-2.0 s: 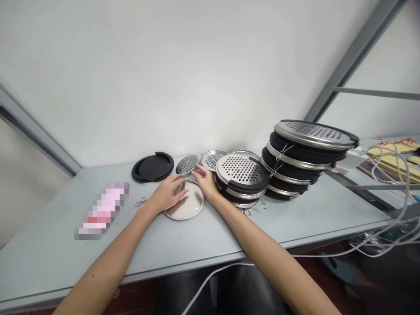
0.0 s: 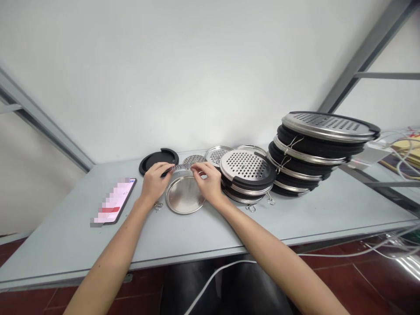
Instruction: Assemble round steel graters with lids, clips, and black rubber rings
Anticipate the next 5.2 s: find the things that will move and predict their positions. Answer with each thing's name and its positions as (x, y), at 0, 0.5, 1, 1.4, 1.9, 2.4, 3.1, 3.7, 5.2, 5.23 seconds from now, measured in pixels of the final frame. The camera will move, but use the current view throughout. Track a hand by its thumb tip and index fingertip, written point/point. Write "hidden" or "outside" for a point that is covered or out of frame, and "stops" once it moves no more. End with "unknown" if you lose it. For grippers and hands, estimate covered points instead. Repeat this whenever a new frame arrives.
solid round steel base plate: (186, 194) (186, 194) (186, 194) (186, 194) (186, 194) (186, 194) (189, 204) (189, 205) stops
flat perforated steel disc: (183, 168) (181, 161) (180, 169) (183, 176) (186, 189) (189, 191) (190, 198) (191, 200) (189, 206) (189, 206)
left hand: (172, 169)/(175, 166) (162, 165)/(166, 161) (163, 169)/(168, 163) (160, 169)/(165, 158) (174, 175)/(177, 173) (177, 181)/(179, 183) (177, 189)/(182, 183) (176, 191)/(180, 181) stops
right hand: (195, 169)/(189, 169) (198, 162)/(199, 158) (194, 168)/(193, 167) (197, 168)/(193, 168) (196, 172)/(190, 174) (197, 173)/(190, 172) (187, 183)/(188, 180) (185, 187)/(185, 183) (180, 198)/(180, 191) (180, 199)/(180, 192)

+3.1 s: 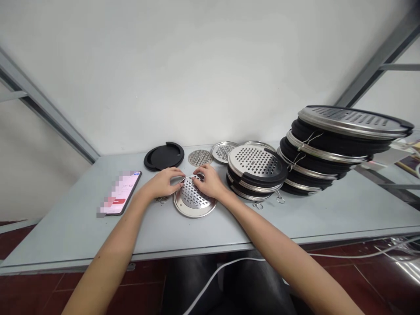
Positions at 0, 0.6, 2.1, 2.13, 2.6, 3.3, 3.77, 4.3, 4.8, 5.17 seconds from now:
solid round steel base plate: (195, 199) (195, 199) (194, 202) (195, 202) (192, 199) (195, 197) (191, 189) (190, 185) stops
flat perforated steel disc: (196, 192) (196, 194) (194, 201) (194, 200) (192, 199) (196, 198) (194, 189) (191, 185) stops
left hand: (183, 183)/(187, 177) (181, 186)/(185, 175) (182, 187)/(184, 175) (182, 187)/(184, 175) (187, 175)/(188, 174) (199, 229)/(204, 182) (201, 208)/(202, 178) (194, 205)/(195, 171) (191, 201)/(191, 172) (191, 201)/(191, 174)
right hand: (192, 178)/(193, 174) (190, 182)/(191, 177) (185, 192)/(185, 186) (185, 193)/(185, 186) (191, 172)/(189, 172) (205, 159)/(201, 154) (207, 158)/(197, 160) (198, 171)/(194, 169) (197, 175)/(196, 173) (197, 174)/(198, 172)

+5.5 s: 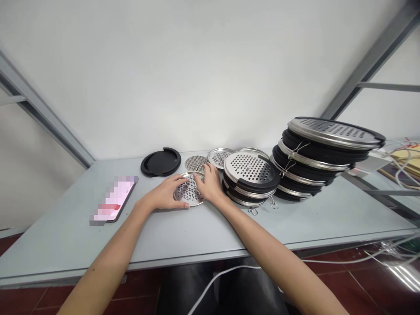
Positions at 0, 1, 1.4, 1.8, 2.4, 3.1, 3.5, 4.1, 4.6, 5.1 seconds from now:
rimmed perforated steel lid: (220, 157) (220, 158) (218, 158) (218, 158) (215, 158) (210, 162) (196, 161) (185, 171) (186, 170) (184, 173)
left hand: (188, 208)/(188, 180) (189, 206)/(188, 181) (189, 207)/(188, 181) (189, 207)/(189, 182) (189, 206)/(189, 181) (189, 206)/(189, 181) (189, 195)/(188, 174) (187, 183)/(166, 152) (191, 189)/(182, 155) (190, 192)/(184, 157)
right hand: (197, 173)/(202, 165) (200, 172)/(211, 164) (199, 174)/(209, 165) (202, 175)/(204, 171) (209, 174)/(204, 165) (203, 172)/(198, 171) (201, 172)/(193, 174) (198, 164)/(197, 157) (201, 162)/(202, 157) (199, 165)/(200, 159)

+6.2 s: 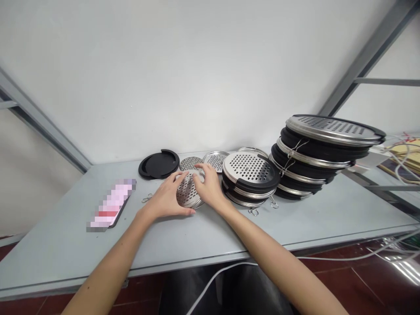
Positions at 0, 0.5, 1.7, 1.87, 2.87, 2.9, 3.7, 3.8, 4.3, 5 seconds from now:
right hand: (195, 175)/(193, 167) (193, 184)/(194, 174) (198, 183)/(196, 175) (197, 184)/(195, 176) (197, 185)/(191, 178) (197, 186)/(192, 178) (195, 179)/(192, 177) (195, 181)/(193, 178) (197, 183)/(195, 176) (199, 182)/(199, 173)

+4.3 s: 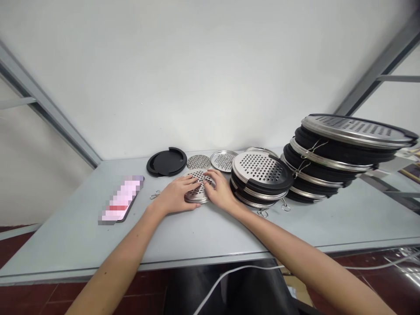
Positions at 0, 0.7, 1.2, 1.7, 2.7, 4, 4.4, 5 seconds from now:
rimmed perforated steel lid: (196, 186) (191, 186) (192, 185) (192, 184) (191, 186) (187, 167) stops
left hand: (198, 206)/(201, 183) (201, 203)/(199, 178) (200, 203)/(196, 176) (200, 202)/(196, 175) (202, 207)/(199, 178) (181, 171)/(181, 172) unknown
right hand: (205, 182)/(202, 175) (206, 181)/(206, 172) (206, 180)/(205, 172) (206, 180)/(204, 172) (201, 186)/(200, 177) (202, 181)/(205, 164) (202, 180)/(207, 164) (203, 177)/(202, 170)

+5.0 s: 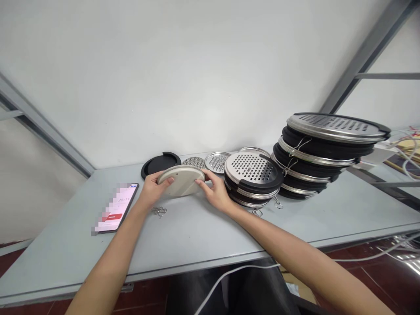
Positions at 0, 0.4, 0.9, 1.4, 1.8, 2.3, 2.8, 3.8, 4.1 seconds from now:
solid round steel base plate: (181, 182) (178, 174) (181, 175) (182, 169) (183, 176) (181, 176) (182, 176) hidden hidden
rimmed perforated steel lid: (180, 168) hidden hidden hidden hidden hidden hidden (191, 188) (191, 188)
left hand: (175, 176)/(174, 175) (161, 166)/(167, 165) (160, 164)/(170, 164) (156, 161)/(173, 159) (165, 166)/(173, 167) (162, 166)/(171, 164) (166, 169)/(172, 166) (199, 208)/(202, 192) (194, 199)/(191, 177)
right hand: (197, 180)/(196, 174) (193, 183)/(190, 178) (196, 179)/(192, 178) (194, 181)/(193, 183) (197, 178)/(193, 178) (192, 186)/(190, 184) (196, 179)/(194, 175) (203, 176)/(199, 175) (201, 181)/(200, 174)

